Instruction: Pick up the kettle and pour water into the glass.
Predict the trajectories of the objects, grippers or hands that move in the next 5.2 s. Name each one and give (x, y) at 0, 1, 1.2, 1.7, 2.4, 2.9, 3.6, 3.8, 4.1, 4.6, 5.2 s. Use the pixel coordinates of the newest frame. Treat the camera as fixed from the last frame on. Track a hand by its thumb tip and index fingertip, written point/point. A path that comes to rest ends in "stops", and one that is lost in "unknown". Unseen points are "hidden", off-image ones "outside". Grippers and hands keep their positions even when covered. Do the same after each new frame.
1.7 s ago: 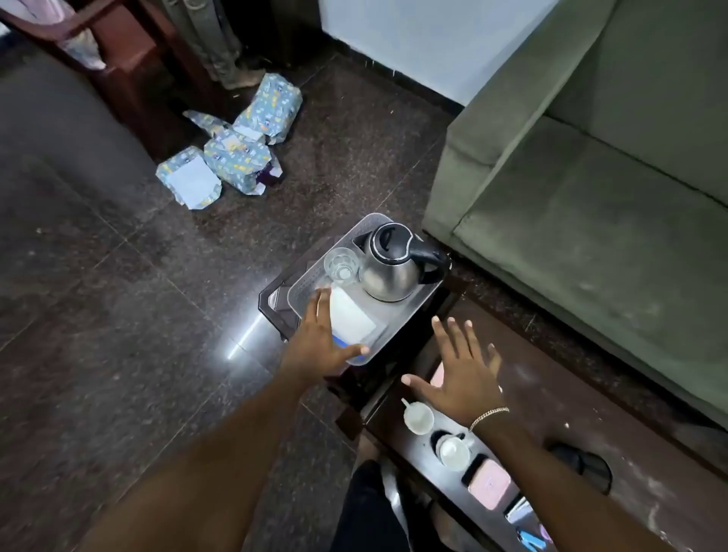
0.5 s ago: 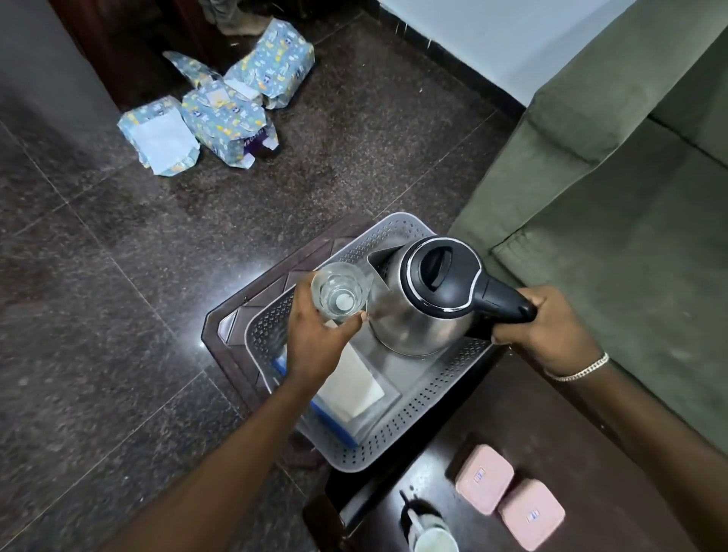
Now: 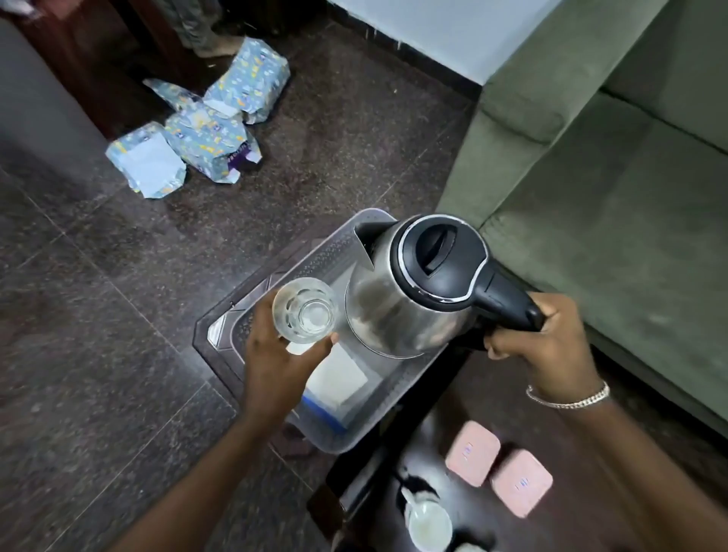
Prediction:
steel electric kettle with black handle: (421, 285) outside outside outside outside outside outside outside outside outside outside
clear drinking glass: (305, 310) outside outside outside outside outside outside outside outside stops
left hand: (336, 336)/(296, 293) outside/(599, 538) outside/(603, 538) outside/(600, 531) outside/(600, 534) outside/(601, 535) outside/(602, 536) outside/(600, 535) outside/(601, 536) outside/(597, 528) outside/(608, 491)
right hand: (489, 353)/(496, 344) outside outside outside outside outside outside outside outside outside outside

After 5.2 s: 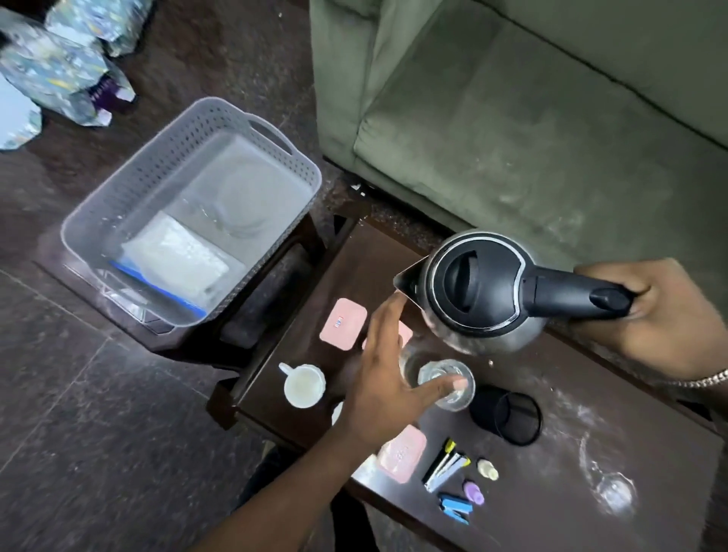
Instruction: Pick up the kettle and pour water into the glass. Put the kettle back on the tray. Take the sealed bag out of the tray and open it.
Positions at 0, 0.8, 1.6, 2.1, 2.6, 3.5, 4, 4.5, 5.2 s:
steel electric kettle with black handle: (483, 291) (228, 133) (229, 150) (232, 153) (224, 160) stops
clear zip bag with blue seal: (176, 262) (176, 262) (176, 262) (176, 262) (176, 262) (170, 252) (174, 251) (256, 248) (447, 301)
left hand: (458, 376)/(404, 293) (218, 218)/(135, 125) (224, 197)/(176, 126) (191, 191)/(168, 156) (181, 233)/(162, 191) (135, 197)/(121, 228) (156, 231)/(115, 197) (208, 243)/(193, 238) (379, 276)/(424, 240)
right hand: (561, 330)/(598, 320) (302, 181)/(296, 155) (278, 182)/(255, 152) (277, 174)/(292, 160) (274, 188)/(283, 146) (171, 252)/(185, 262) (169, 243)/(195, 267) (244, 265)/(236, 254) (520, 304)/(532, 309)

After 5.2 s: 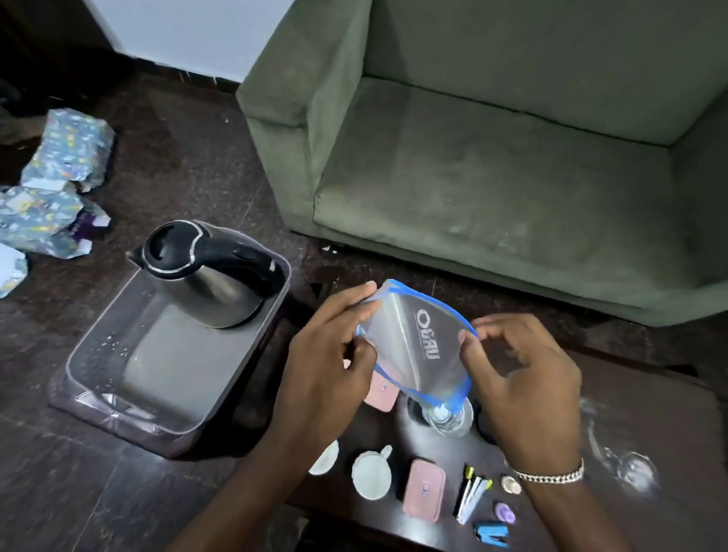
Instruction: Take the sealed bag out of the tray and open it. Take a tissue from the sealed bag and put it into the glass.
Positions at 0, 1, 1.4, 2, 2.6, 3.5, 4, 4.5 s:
clear zip bag with blue seal: (416, 345) (588, 378) (558, 360) (525, 349) (451, 367) (452, 385) (477, 378) (510, 340)
white paper tissue: hidden hidden (507, 325) (479, 359) (584, 390) (541, 429) (564, 417) (564, 417)
left hand: (352, 342)/(379, 306) (538, 451)/(592, 402) (508, 426)/(539, 366) (453, 375)/(471, 339) (396, 359)/(413, 320) (406, 372)/(419, 342) (429, 368)/(440, 333) (451, 322)/(426, 295)
right hand: (465, 337)/(474, 340) (503, 392)/(491, 388) (497, 328)/(491, 377) (464, 398)/(475, 394) (600, 377)/(594, 353) (567, 431)/(546, 418) (564, 390)/(592, 359) (513, 395)/(520, 404)

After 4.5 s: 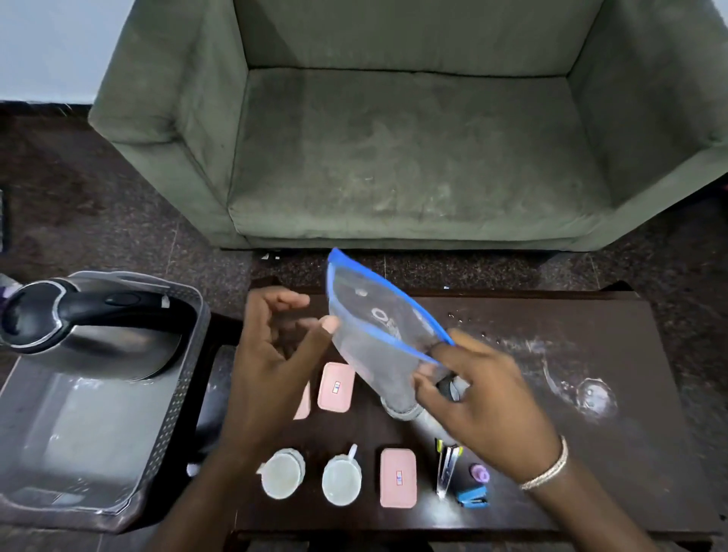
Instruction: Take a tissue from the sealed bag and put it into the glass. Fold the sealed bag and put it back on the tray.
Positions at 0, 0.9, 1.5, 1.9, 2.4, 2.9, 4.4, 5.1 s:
clear zip bag with blue seal: (381, 330) (404, 335) (411, 324) (407, 327) (386, 344) (311, 357) (64, 437) (74, 434)
left hand: (332, 322)/(305, 299) (373, 319)/(350, 285) (381, 334)/(375, 281) (378, 330)/(373, 283) (345, 332)/(349, 323) (285, 325)/(275, 317) (97, 452)/(110, 402) (104, 461)/(112, 391)
right hand: (419, 377)/(428, 383) (435, 339)/(475, 279) (439, 334)/(448, 289) (436, 330)/(445, 288) (423, 343)/(429, 338) (361, 341)/(366, 300) (112, 453)/(101, 425) (131, 464)/(130, 442)

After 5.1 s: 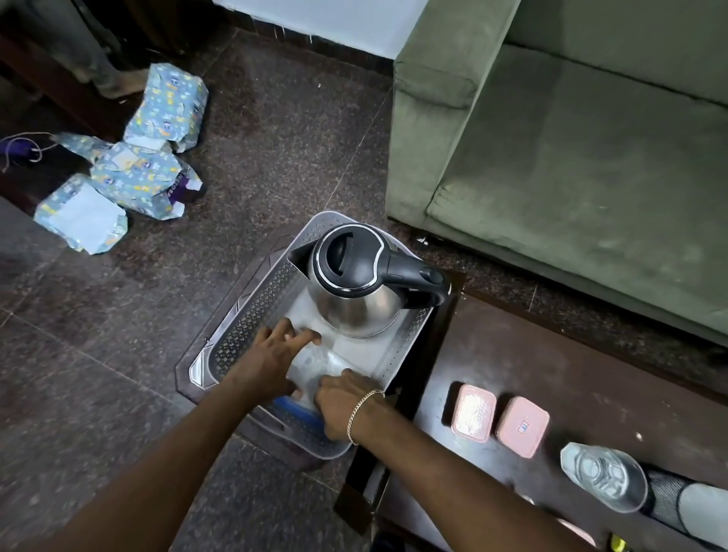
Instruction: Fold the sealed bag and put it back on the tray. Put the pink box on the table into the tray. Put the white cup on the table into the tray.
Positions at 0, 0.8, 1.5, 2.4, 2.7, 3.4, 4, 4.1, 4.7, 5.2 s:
clear zip bag with blue seal: (312, 376) (291, 379) stops
small pink lidded box: (473, 412) (473, 412) (474, 415) (303, 382) (295, 382) (301, 382) stops
small pink lidded box: (522, 426) (522, 426) (516, 424) (337, 398) (332, 396) (333, 398) stops
small white cup: (450, 491) (450, 491) (450, 491) (450, 491) (450, 491) (450, 491) (454, 490) (447, 481) (450, 475) (361, 395)
small white cup: (512, 527) (512, 527) (512, 527) (512, 527) (512, 527) (512, 527) (505, 524) (502, 524) (516, 525) (456, 422)
left hand: (301, 401)/(320, 336) (397, 401)/(393, 391) (467, 438)/(488, 387) (291, 419)/(326, 345) (279, 419)/(317, 349) (290, 424)/(329, 342) (486, 496)/(449, 438) (487, 507)/(446, 454) (479, 506)/(453, 466) (382, 431)/(367, 365)
right hand: (333, 420)/(329, 395) (476, 463)/(475, 461) (525, 461)/(539, 400) (333, 442)/(360, 363) (330, 432)/(352, 365) (326, 440)/(353, 368) (503, 541)/(509, 491) (499, 550)/(513, 492) (515, 550)/(526, 494) (446, 457)/(466, 393)

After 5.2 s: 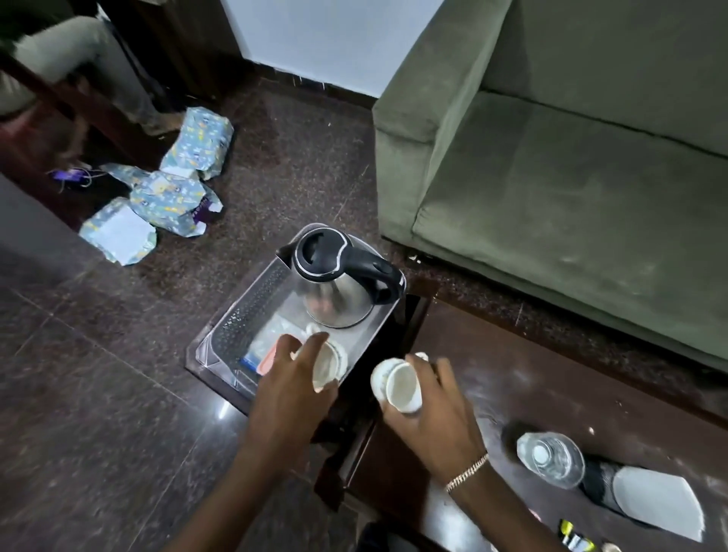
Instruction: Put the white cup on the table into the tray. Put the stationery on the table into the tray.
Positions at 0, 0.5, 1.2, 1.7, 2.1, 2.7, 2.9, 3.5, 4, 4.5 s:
pink lidded box: (520, 522) (520, 522) (520, 522) (520, 522) (523, 528) (528, 538) (530, 530) (465, 487) (279, 371) (251, 333)
small white cup: (325, 362) (285, 305) stops
small white cup: (398, 384) (343, 337) stops
bunch of pens with yellow caps: (574, 537) (574, 537) (574, 537) (574, 537) (574, 537) (570, 535) (566, 540) (521, 508) (351, 392) hidden
left hand: (335, 383)/(326, 332) (283, 323)/(285, 282) (284, 325)/(290, 280) (319, 352)/(308, 343) (485, 469)/(482, 434) outside/(514, 492) outside/(512, 489) (474, 515)/(458, 449) (294, 390)/(277, 337) (267, 346)/(245, 314)
right hand: (382, 404)/(404, 358) (328, 359)/(355, 327) (319, 355)/(348, 322) (390, 379)/(406, 363) (487, 510)/(503, 488) (560, 549)/(577, 527) (567, 550)/(575, 534) (524, 528)/(527, 511) (348, 388)/(350, 365) (297, 358)/(308, 344)

